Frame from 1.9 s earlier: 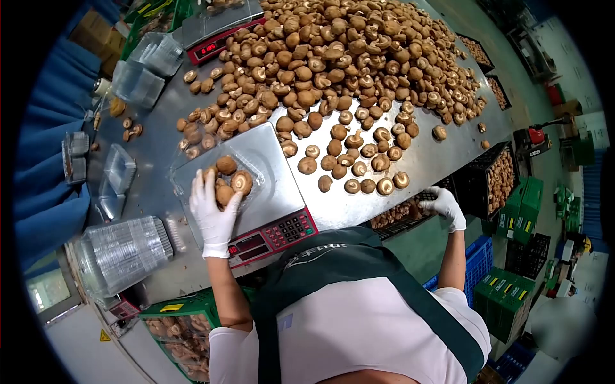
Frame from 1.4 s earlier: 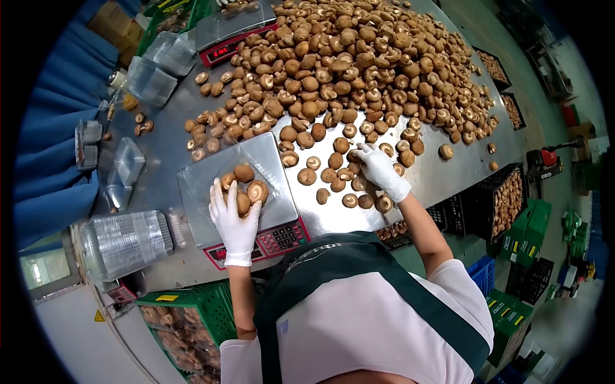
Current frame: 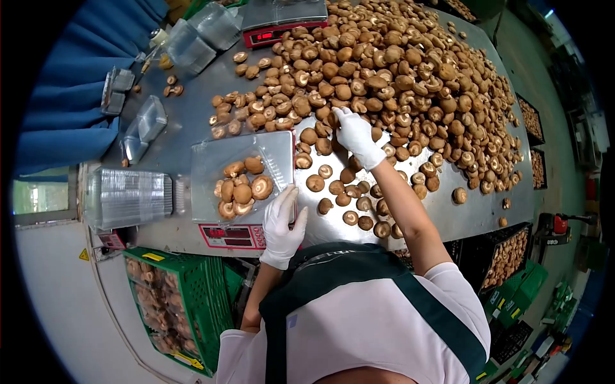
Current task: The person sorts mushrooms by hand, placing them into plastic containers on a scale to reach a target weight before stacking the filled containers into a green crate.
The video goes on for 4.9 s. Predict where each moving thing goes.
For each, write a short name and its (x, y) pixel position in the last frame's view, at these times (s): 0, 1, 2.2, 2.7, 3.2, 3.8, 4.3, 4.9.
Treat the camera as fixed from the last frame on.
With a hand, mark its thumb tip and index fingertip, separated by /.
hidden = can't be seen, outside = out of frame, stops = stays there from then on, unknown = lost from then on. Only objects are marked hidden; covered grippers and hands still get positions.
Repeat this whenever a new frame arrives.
dark brown mushroom: (335, 119) (255, 189) (263, 187) stops
large round brown mushroom: hidden hidden hidden hidden hidden (356, 108) (336, 113) (268, 157)
left hand: (303, 210)/(295, 191) (204, 204)/(192, 192) (182, 152)/(179, 146) (221, 177)/(207, 163) (224, 178)/(213, 167) (222, 179)/(212, 168) (222, 179)/(211, 168) (214, 190)/(205, 178)
right hand: (342, 127)/(334, 108) (245, 196)/(237, 164) (322, 180)/(325, 165) (335, 149)/(341, 131) (337, 161)/(340, 139) (351, 119)/(357, 108) (347, 117)/(350, 108) (283, 160)/(284, 138)

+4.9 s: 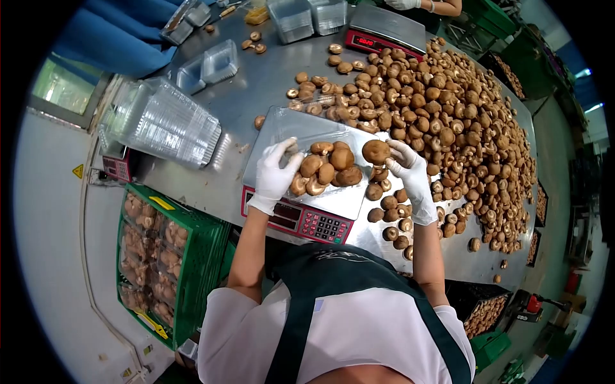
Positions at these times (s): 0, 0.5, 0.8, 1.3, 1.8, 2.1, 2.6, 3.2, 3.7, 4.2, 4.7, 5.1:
clear plastic clamshell container: (325, 167) (318, 169) (318, 169) (318, 169) (316, 167) (319, 168) (316, 189) (281, 239) (196, 237) (163, 242) (163, 236) (163, 236)
large round brown mushroom: (376, 152) (304, 162) (297, 159) (297, 159) (297, 159) (299, 162) (287, 189) (246, 234) hidden hidden hidden hidden
mushroom with pale underside: hidden (267, 148) (241, 149) (243, 151) (265, 204) (291, 221) hidden hidden (207, 271) hidden hidden hidden
left hand: (300, 158)/(294, 142) (265, 153)/(262, 137) (232, 149)/(238, 133) (236, 141)/(241, 125) (266, 179)/(268, 170) (295, 204)/(291, 192) (298, 218)/(284, 201) (235, 230)/(234, 216) (192, 256)/(197, 244) (154, 249)/(151, 252) (142, 129)/(135, 123) (139, 117)/(135, 125)
right hand: (385, 160)/(387, 142) (316, 164)/(313, 151) (349, 140)/(348, 127) (363, 118)/(363, 107) (359, 158)/(360, 146) (362, 176)/(365, 168) (364, 201)/(365, 197) (327, 215)/(324, 214) (262, 245)/(259, 238) (289, 231)/(288, 231) (308, 228)/(308, 224) (336, 239)/(335, 237)

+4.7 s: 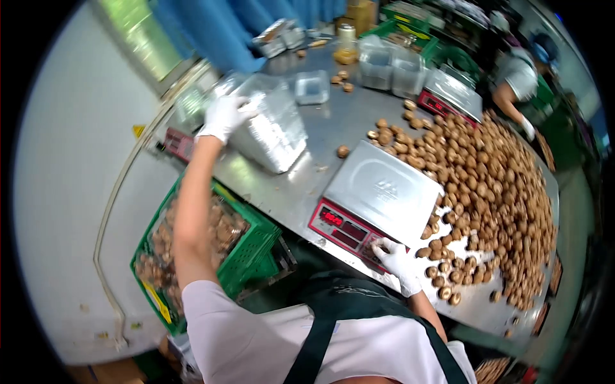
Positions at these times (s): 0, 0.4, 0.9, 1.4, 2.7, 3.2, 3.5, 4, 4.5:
clear plastic clamshell container: hidden hidden (237, 72) (383, 181) (392, 189) stops
handful of brown mushrooms: hidden hidden hidden hidden (447, 244) (463, 246) (443, 257) (458, 256) (451, 260)
left hand: (255, 112)/(246, 104) (245, 103)/(238, 108) (231, 62)/(224, 59) (370, 205)/(368, 198) (448, 249)/(449, 238) (460, 244)/(465, 239) (447, 238)/(452, 246) (448, 236)/(457, 249) (448, 237)/(458, 249)
right hand: (373, 247)/(373, 244) (393, 262)/(391, 261) (410, 276)/(408, 273) (427, 282)/(424, 280) (469, 243)/(464, 241) (487, 228)/(489, 219) (479, 213)/(482, 205) (476, 249)/(473, 240) (461, 235)/(464, 232)

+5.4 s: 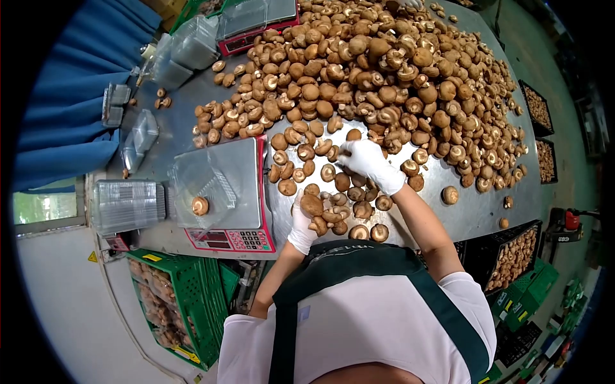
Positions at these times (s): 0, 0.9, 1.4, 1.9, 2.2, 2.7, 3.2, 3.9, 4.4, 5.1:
handful of brown mushrooms: (313, 211) (312, 207) (328, 204) (306, 204) (185, 202) (198, 199) (196, 205) stops
handful of brown mushrooms: hidden hidden hidden hidden hidden hidden (336, 149) (304, 189) (314, 172) (312, 177)
left hand: (297, 189)/(323, 195) (286, 187)/(323, 179) (313, 186)/(336, 192) (290, 189)/(315, 190) (174, 199)/(173, 185) (210, 183)/(192, 170) (300, 140)/(293, 124) (291, 173)/(306, 175) (297, 153)/(322, 152) (297, 163)/(316, 162)
right hand: (339, 161)/(342, 152) (326, 132)/(327, 119) (336, 177)/(330, 170) (349, 170)/(339, 163) (364, 161)/(358, 158) (326, 117)/(329, 100) (333, 156)/(330, 140) (327, 106)/(327, 96) (309, 128)/(312, 113) (316, 119)/(319, 99)

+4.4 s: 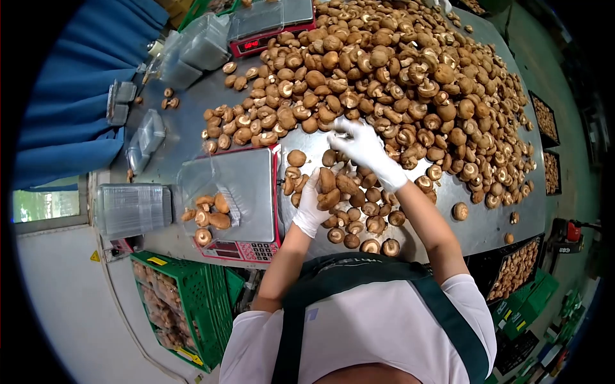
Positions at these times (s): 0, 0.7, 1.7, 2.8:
clear plastic clamshell container: (209, 197) (209, 197) (209, 197) (230, 194)
handful of brown mushrooms: (332, 189) (329, 193) (194, 235) (194, 235)
brown mushroom with white stem: hidden hidden (324, 117) (252, 187)
left hand: (314, 167)/(340, 167) (314, 178)/(332, 176) (171, 229)/(164, 225) (207, 219)/(192, 206)
right hand: (329, 144)/(331, 127) (333, 131)/(337, 110) (329, 126)/(321, 113) (262, 182)/(249, 175)

